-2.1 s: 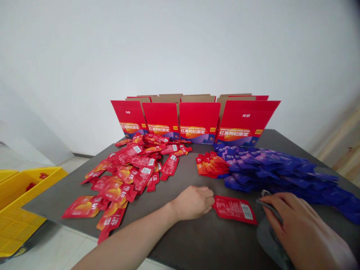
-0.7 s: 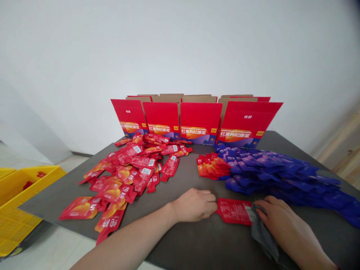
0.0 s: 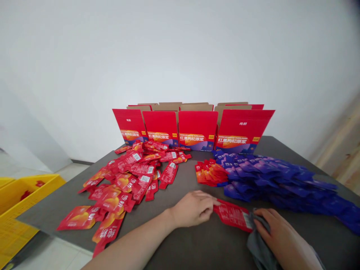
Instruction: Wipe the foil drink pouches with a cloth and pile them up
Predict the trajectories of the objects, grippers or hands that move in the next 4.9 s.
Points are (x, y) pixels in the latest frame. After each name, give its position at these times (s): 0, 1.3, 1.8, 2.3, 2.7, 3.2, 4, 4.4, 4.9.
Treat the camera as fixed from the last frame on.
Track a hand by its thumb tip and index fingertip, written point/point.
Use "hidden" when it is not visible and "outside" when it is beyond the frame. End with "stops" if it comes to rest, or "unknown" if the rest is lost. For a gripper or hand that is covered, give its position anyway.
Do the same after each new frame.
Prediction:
grey cloth: (260, 246) hidden hidden hidden (254, 239) (254, 258) (259, 260) (238, 246) (256, 244)
red foil drink pouch: (233, 215) (200, 176) (197, 168) (193, 170) stops
red foil drink pouch: (169, 173) (169, 173) (169, 173) (166, 174) (174, 178) (214, 210) (223, 215) (218, 216) (224, 217)
left hand: (212, 210)/(211, 213) (195, 162)/(199, 162) (215, 182)/(213, 163) (190, 173)/(186, 160) (174, 186)/(174, 174) (214, 219)/(215, 215) (215, 216)/(208, 212) (211, 216)/(217, 215) (208, 216)/(212, 206)

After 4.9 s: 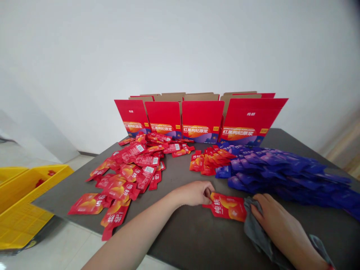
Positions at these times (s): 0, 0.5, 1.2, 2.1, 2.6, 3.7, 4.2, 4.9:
grey cloth: (259, 233) (234, 229) (243, 241) (232, 234) (259, 232) (229, 239) (255, 240) (266, 240)
red foil drink pouch: (227, 207) (215, 203) (223, 204) (218, 202) (230, 204) (237, 204) (230, 207) (232, 208)
right hand: (254, 205)/(253, 204) (220, 198)/(217, 195) (232, 213)/(228, 209) (225, 202)/(221, 199) (255, 204)/(253, 203) (218, 207)/(213, 203) (250, 211)/(248, 209) (262, 212)/(260, 211)

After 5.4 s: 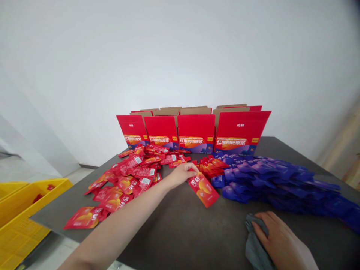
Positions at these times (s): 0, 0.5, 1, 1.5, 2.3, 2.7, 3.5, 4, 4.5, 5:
grey cloth: (255, 245) (255, 245) (254, 244) (256, 247) (262, 257) (253, 260) (261, 253) (247, 254) (253, 259) (258, 265)
red foil drink pouch: (203, 189) (196, 171) (193, 171) stops
red foil drink pouch: hidden hidden hidden (191, 153) (224, 226) (228, 218) (233, 225) (227, 226) (230, 226) (233, 225)
left hand: (197, 175)/(198, 174) (199, 160)/(201, 160) (192, 155)/(190, 150) (191, 150)/(192, 151) (210, 219)/(206, 211) (211, 228)/(207, 221) (212, 225)/(218, 229) (212, 224)/(220, 230) (214, 222)/(220, 227) (214, 221)/(219, 226)
right hand: (254, 223)/(254, 220) (253, 223)/(253, 220) (252, 222)/(252, 221) (252, 221)/(252, 219) (256, 223)/(254, 219) (247, 227)/(245, 222) (254, 220)/(254, 222) (241, 220)/(239, 219) (248, 226)/(247, 223) (257, 237)/(255, 236)

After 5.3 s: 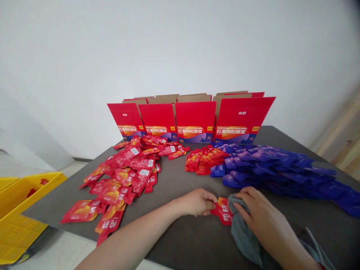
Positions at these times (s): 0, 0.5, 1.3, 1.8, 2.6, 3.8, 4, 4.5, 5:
grey cloth: (244, 234) (261, 234) (270, 242) (291, 233) (241, 236) (243, 239) (243, 240) (271, 242) (237, 247)
red foil drink pouch: (226, 211) (232, 212) (236, 208) (238, 209) (225, 204) (241, 216) (228, 218) (240, 219) (242, 215)
left hand: (215, 208)/(220, 213) (214, 208)/(219, 212) (217, 207)/(219, 209) (209, 201)/(220, 202) (213, 200)/(213, 197) (218, 201)/(217, 204) (220, 216)/(213, 214) (218, 215)/(216, 213) (219, 215)/(218, 214)
right hand: (237, 204)/(236, 202) (256, 206)/(256, 205) (261, 212)/(263, 212) (285, 216)/(279, 201) (243, 220)/(232, 205) unknown

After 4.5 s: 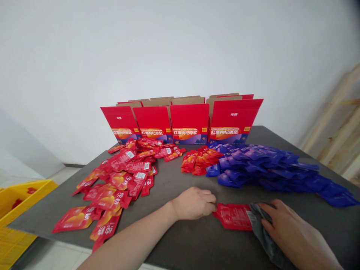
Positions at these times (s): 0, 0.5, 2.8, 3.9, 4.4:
grey cloth: (264, 236) (233, 243) hidden (244, 236) (254, 236)
red foil drink pouch: (235, 217) (236, 212) (192, 161) stops
red foil drink pouch: hidden hidden (172, 154) (226, 212) (229, 211)
left hand: (214, 214)/(212, 213) (215, 214)/(214, 213) (175, 149)/(171, 146) (217, 217)/(210, 200) (215, 212)/(211, 204)
right hand: (265, 216)/(256, 209) (239, 232)/(221, 217) unknown

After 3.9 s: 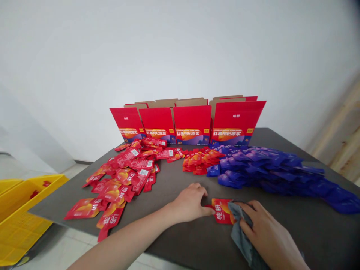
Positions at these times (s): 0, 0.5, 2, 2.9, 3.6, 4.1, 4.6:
grey cloth: (242, 236) (253, 237) (267, 239) (258, 231) (262, 231) (259, 226) (258, 225)
red foil drink pouch: (224, 211) (228, 211) (233, 212) (231, 212) (232, 210) (208, 179) (196, 159)
left hand: (215, 215)/(210, 199) (214, 211)/(210, 203) (213, 211)/(218, 203) (211, 213)/(220, 202) (209, 209)/(218, 201) (201, 172)/(200, 170) (201, 149)/(198, 148)
right hand: (243, 217)/(235, 206) (250, 218)/(243, 207) (268, 227)/(261, 218) (261, 217)/(254, 212) (263, 215)/(256, 209) (261, 215)/(254, 209) (261, 214)/(254, 209)

